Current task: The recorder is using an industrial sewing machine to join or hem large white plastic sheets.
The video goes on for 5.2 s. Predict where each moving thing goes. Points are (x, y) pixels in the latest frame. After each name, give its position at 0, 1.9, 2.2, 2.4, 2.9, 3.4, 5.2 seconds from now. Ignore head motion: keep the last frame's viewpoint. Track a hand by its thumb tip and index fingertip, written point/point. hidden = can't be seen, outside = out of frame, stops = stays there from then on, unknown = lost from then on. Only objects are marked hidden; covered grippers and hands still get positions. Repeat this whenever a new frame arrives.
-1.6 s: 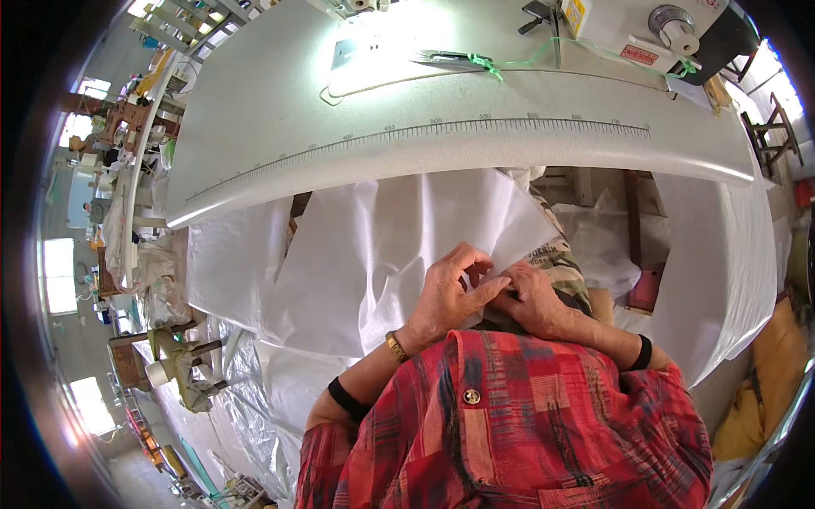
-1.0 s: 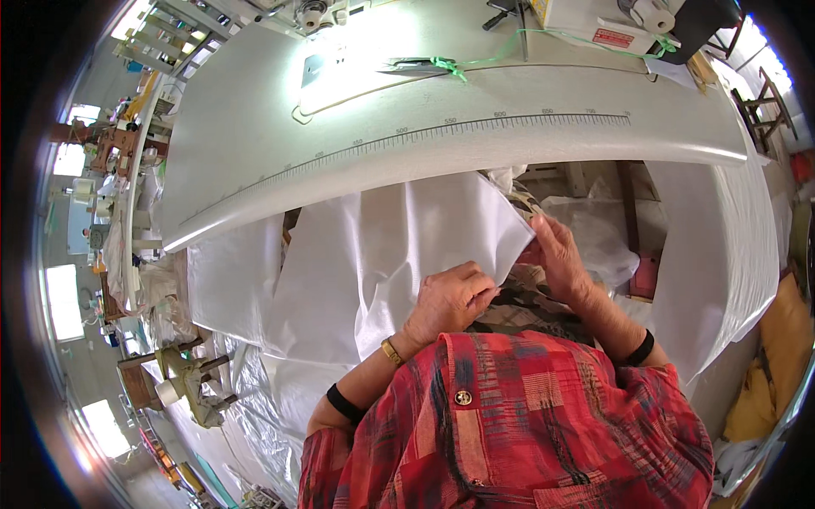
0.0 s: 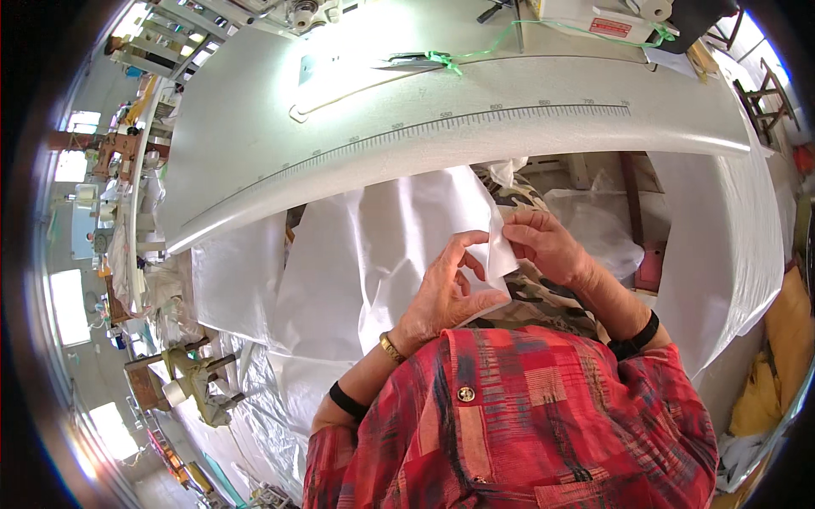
white woven plastic sheet: (382, 261) (286, 336) (417, 242) (426, 219) (387, 241) (375, 267) (449, 324)
clear plastic liner bag: (599, 232) (599, 232) (599, 232) (599, 232) (599, 232) (598, 289) (606, 155)
right hand: (505, 228)/(493, 235) (542, 367)/(545, 352) (546, 256)/(539, 278) (544, 243)/(534, 267) (567, 234)/(567, 239) (529, 238)/(534, 228) (558, 458)/(492, 424)

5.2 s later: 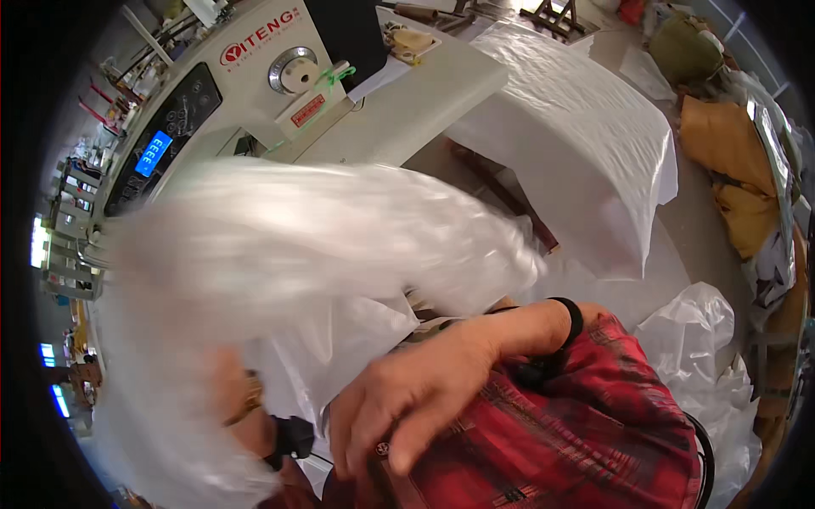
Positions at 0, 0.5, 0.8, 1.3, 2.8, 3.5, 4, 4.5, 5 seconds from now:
clear plastic liner bag: (280, 255) (248, 352) (265, 345) (206, 345) (268, 347) (236, 355) (249, 370) (237, 392) (218, 398)
loose white thread: hidden hidden hidden hidden hidden hidden hidden (441, 328) (477, 303)
left hand: (303, 321)/(294, 281) (201, 408)/(184, 380) (179, 455)/(163, 434) (156, 478)/(142, 462) unknown
right hand: (388, 467)/(335, 456) (460, 184)/(424, 181) (316, 253)/(287, 193) (329, 408)/(327, 386) (311, 293)/(299, 290) (276, 265)/(255, 259) (299, 226)/(258, 245) (353, 400)/(314, 399) (377, 353)/(365, 351)

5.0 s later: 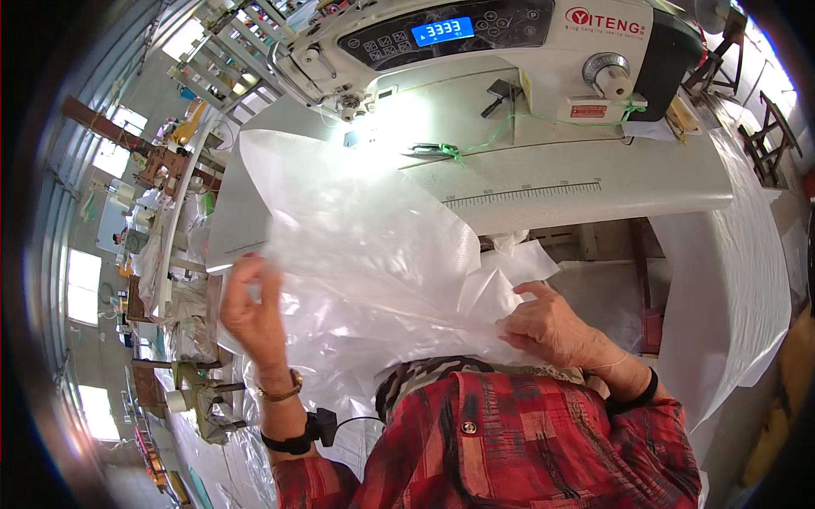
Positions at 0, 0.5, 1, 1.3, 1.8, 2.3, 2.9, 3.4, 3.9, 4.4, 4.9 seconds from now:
white woven plastic sheet: (357, 223) (357, 223) (357, 223) (357, 223) (357, 223) (357, 223) (357, 223) (385, 264) (384, 302) (422, 295) (414, 298)
clear plastic liner bag: (369, 299) (376, 323) (384, 340) (384, 344) (382, 353) (379, 347) (357, 335) (361, 300) (358, 305) (383, 300) (380, 312)
loose white thread: (611, 364) (593, 342) (570, 316) (573, 329) (552, 322) (542, 265) hidden hidden hidden hidden hidden
left hand: (273, 265)/(263, 262) (402, 373)/(400, 375) (434, 391)/(443, 367) (381, 284)/(383, 258) (395, 303)/(387, 294) (465, 444)/(470, 429) (344, 248)/(349, 234) (280, 174)/(273, 169) (300, 181)/(302, 188) (368, 170)/(361, 176) (360, 175)/(355, 183)
right hand: (507, 346)/(498, 338) (502, 289)/(480, 278) (445, 287)/(447, 283) (447, 315)/(441, 302) (440, 297)/(439, 308) (408, 194)/(413, 225) (356, 217)/(360, 234) (392, 196)/(394, 169) (454, 289)/(450, 270) (501, 256)/(500, 246) (396, 169)/(414, 142)

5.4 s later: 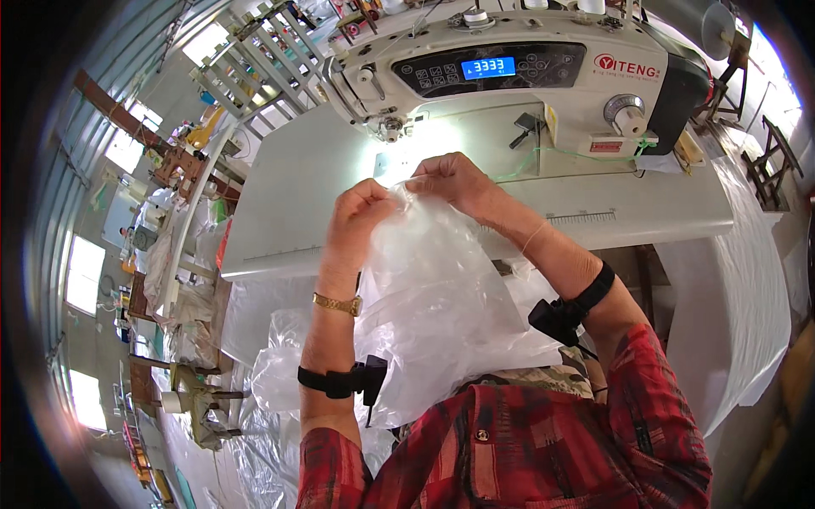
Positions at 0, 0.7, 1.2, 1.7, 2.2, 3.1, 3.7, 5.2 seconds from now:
white woven plastic sheet: (433, 312) (461, 328) (463, 315) (428, 317) (445, 317) (429, 309) (421, 310) (449, 294)
clear plastic liner bag: (401, 324) (422, 343) (451, 323) (410, 320) (423, 330) (386, 334) (381, 336) (404, 298)
loose white thread: (532, 238) (525, 226) (651, 262) hidden hidden hidden hidden hidden
left hand: (391, 203)/(386, 208) (504, 242)/(500, 250) (659, 159)/(646, 172) (600, 187)/(600, 102) (351, 239)/(335, 198) (409, 222)/(393, 230) (387, 195)/(380, 216) (408, 175)/(402, 177)
right hand: (404, 187)/(422, 198) (404, 176)/(417, 188) (417, 195)/(426, 203) (396, 204)/(408, 213) (413, 220)/(424, 222) (403, 214)/(425, 227) (414, 223)/(428, 219) (424, 180)/(424, 181)

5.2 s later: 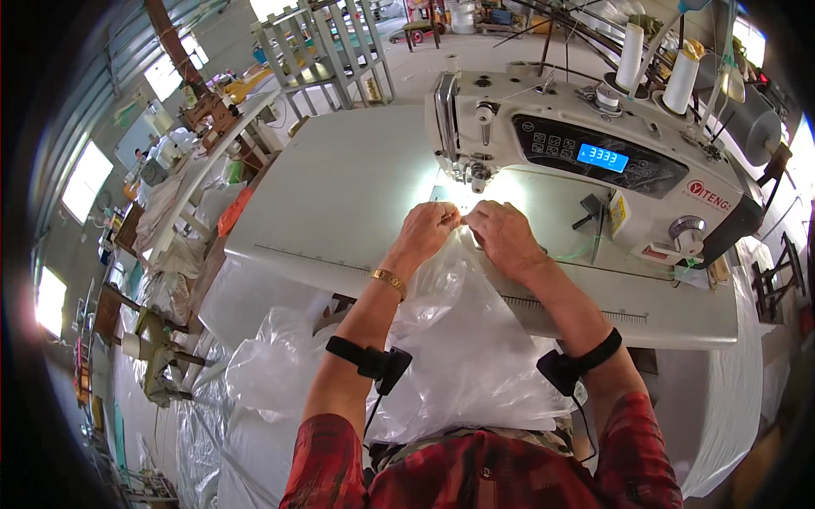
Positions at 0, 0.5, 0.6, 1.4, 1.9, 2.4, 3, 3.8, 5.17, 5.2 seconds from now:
white woven plastic sheet: (465, 350) (467, 355) (465, 357) (445, 338) (449, 339) (450, 337) (429, 364) (437, 362) (462, 369) (458, 379)
clear plastic liner bag: (420, 344) (423, 349) (421, 351) (410, 328) (412, 323) (399, 334) (352, 373) (364, 395) (373, 374) (370, 375)
left hand: (459, 219)/(451, 218) (457, 221)/(450, 211) (463, 247)/(458, 227) (426, 244)/(456, 222) (437, 244)/(454, 215) (436, 283)/(438, 252) (335, 482)/(338, 480) (333, 488)/(336, 473) (406, 426)/(415, 421) (410, 430)/(417, 423)
right hand: (477, 232)/(476, 232) (467, 238)/(468, 229) (469, 237)/(472, 229) (457, 236)/(467, 229) (455, 234)/(466, 225) (461, 225)/(474, 219) (435, 331)/(441, 319) (462, 411)/(454, 411) (504, 387)/(500, 375) (498, 406)/(492, 396)

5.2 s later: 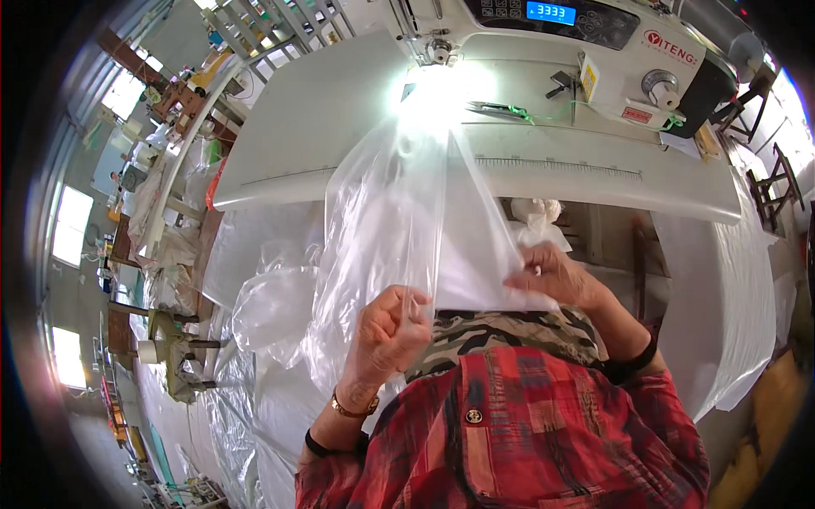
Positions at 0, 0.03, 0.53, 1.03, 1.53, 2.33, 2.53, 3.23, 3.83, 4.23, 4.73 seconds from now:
white woven plastic sheet: (465, 248) (462, 256) (454, 260) (441, 266) (420, 275) (410, 255) (409, 250) (416, 241) (424, 235) (421, 210) (426, 201)
clear plastic liner bag: (369, 248) (366, 251) (371, 253) (373, 262) (360, 242) (343, 259) (341, 260) (345, 248) (356, 240) (354, 219) (341, 197)
left hand: (412, 302)/(422, 299) (417, 308)/(424, 303) (441, 309)/(442, 293) (439, 310)/(440, 312) (357, 299)/(356, 294) (411, 319)/(414, 307) (409, 320)/(411, 300) (408, 342)/(419, 311) (414, 321)/(423, 295) (413, 267)/(419, 251) (428, 163)/(431, 162)
right hand: (512, 262)/(505, 251) (508, 279)/(500, 272) (491, 317)/(503, 308) (455, 372)/(460, 359) (435, 242)/(434, 217) (441, 192)/(445, 182) (436, 145)/(434, 133) (427, 173)/(434, 157) (426, 145)/(431, 127) (424, 160)/(425, 116) (430, 143)/(433, 113)

